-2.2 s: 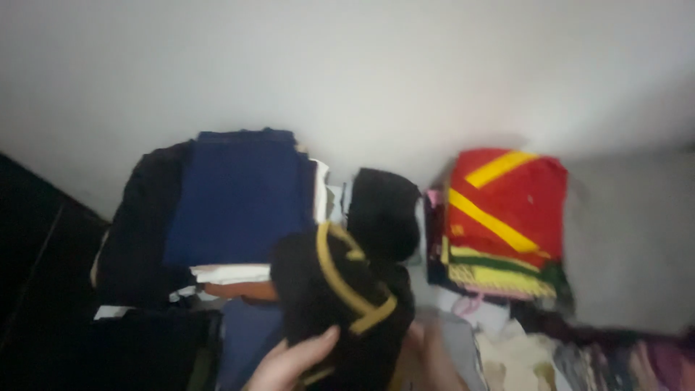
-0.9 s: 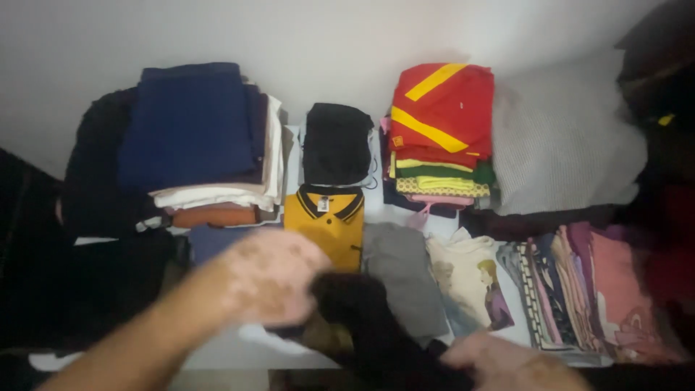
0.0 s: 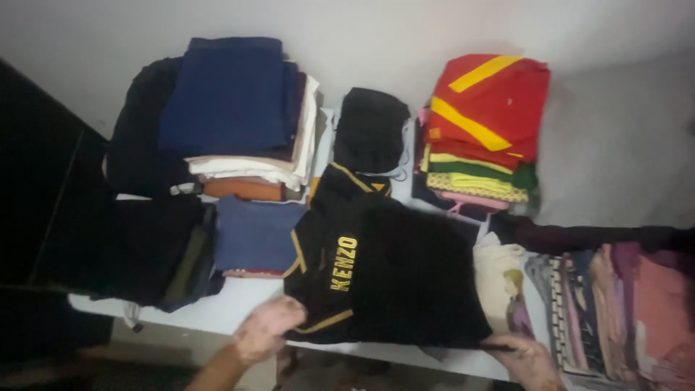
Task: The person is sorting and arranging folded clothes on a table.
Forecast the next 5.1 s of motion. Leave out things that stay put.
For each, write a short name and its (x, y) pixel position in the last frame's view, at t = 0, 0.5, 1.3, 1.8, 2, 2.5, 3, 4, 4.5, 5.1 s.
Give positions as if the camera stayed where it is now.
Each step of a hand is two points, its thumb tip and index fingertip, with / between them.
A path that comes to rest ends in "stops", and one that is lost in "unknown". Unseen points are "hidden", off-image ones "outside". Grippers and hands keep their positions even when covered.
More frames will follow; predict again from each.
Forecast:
black jersey with gold trim: (386, 277) (390, 261) (376, 272) (384, 276) (389, 288) (393, 291) (338, 269) (362, 251) (386, 139) (354, 132)
coral pink bunny shirt: (665, 320) (665, 320) (665, 320) (665, 320) (665, 320) (665, 320) (665, 320) hidden hidden (634, 320)
left hand: (281, 331)/(298, 313) (314, 251)/(303, 226) (334, 206)/(309, 178) (310, 261)/(333, 256) (300, 287)/(315, 291) (361, 282)/(370, 254) (325, 251)/(336, 241) (330, 205)/(351, 214) (366, 123)/(365, 127) (376, 173)/(378, 142)
right hand: (491, 353)/(488, 342) (482, 300)/(481, 299) (441, 248)/(429, 225) (470, 285)/(465, 267) (477, 319)/(467, 296) (466, 308)/(478, 292) (364, 260)/(369, 265) (351, 272)/(358, 272) (373, 206)/(366, 187) (677, 388)/outside

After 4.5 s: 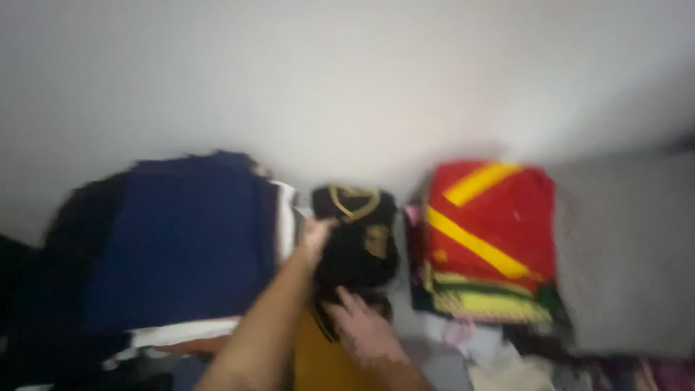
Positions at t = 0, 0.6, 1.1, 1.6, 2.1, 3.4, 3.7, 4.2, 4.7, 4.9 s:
black jersey with gold trim: (355, 239) (323, 237) (333, 234) stops
left hand: (332, 217)/(330, 218) (347, 281)/(348, 248) outside outside (443, 375)/(448, 370) outside outside outside outside outside
right hand: (348, 331)/(339, 307) outside outside outside outside outside outside outside outside outside

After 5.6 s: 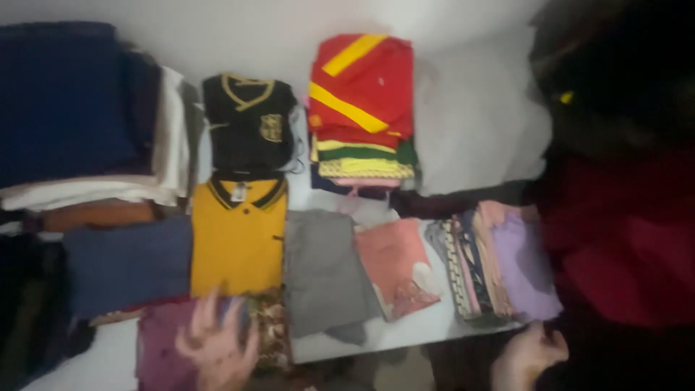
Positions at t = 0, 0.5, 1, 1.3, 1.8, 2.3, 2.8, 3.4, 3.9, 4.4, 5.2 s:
lavender folded garment: (527, 266) (557, 252) (447, 252) (441, 248) (439, 253) (431, 243) (431, 243) hidden hidden hidden hidden
pink capybara shirt: (500, 215) (500, 215) (500, 215) (500, 215) (500, 215) (503, 252) (451, 300) (396, 261) stops
beige polo shirt: hidden hidden hidden hidden hidden hidden (509, 266) (509, 266) (510, 269) (456, 263) (229, 342)
left hand: (257, 326)/(242, 300) (448, 313)/(452, 305) (373, 239)/(386, 238) (376, 245)/(380, 244) (373, 239)/(356, 222) (416, 276)/(408, 254) (394, 234)/(435, 248) (358, 238)/(364, 238) (344, 264)/(315, 247) (272, 288)/(268, 276) (190, 340)/(187, 326)
right hand: (534, 319)/(547, 327) (533, 295)/(530, 290) (414, 313)/(417, 290) (416, 295)/(416, 285) (509, 327)/(500, 329) (545, 293)/(537, 286) (472, 327)/(473, 316) (417, 310)/(411, 302) (527, 304)/(522, 304) (459, 272)/(457, 236) (284, 342)/(285, 328)

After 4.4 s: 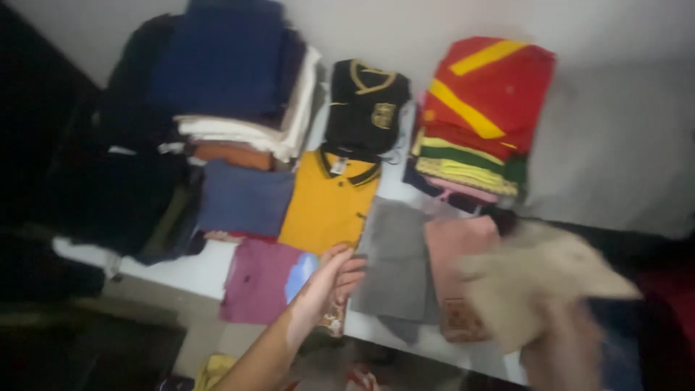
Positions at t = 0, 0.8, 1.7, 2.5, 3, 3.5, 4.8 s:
beige polo shirt: (543, 282) (300, 288) (267, 285) stops
blue shirt with rainbow and lettering: (619, 342) (619, 342) (598, 317) (574, 306) (481, 279) stops
black and white striped shirt: hidden hidden hidden (606, 319) (606, 319) (599, 324) (291, 282)
left hand: (345, 253)/(343, 244) (267, 273)/(266, 263) (488, 307)/(494, 278) (497, 250)/(512, 257) (435, 243)/(445, 244) (394, 226)/(390, 212) (323, 303)/(324, 269)
right hand: (543, 297)/(551, 263) (338, 309)/(342, 298) (621, 373)/(619, 368) (547, 366)/(544, 349) (498, 331)/(497, 325) (627, 375)/(629, 370) (345, 299)/(342, 290)

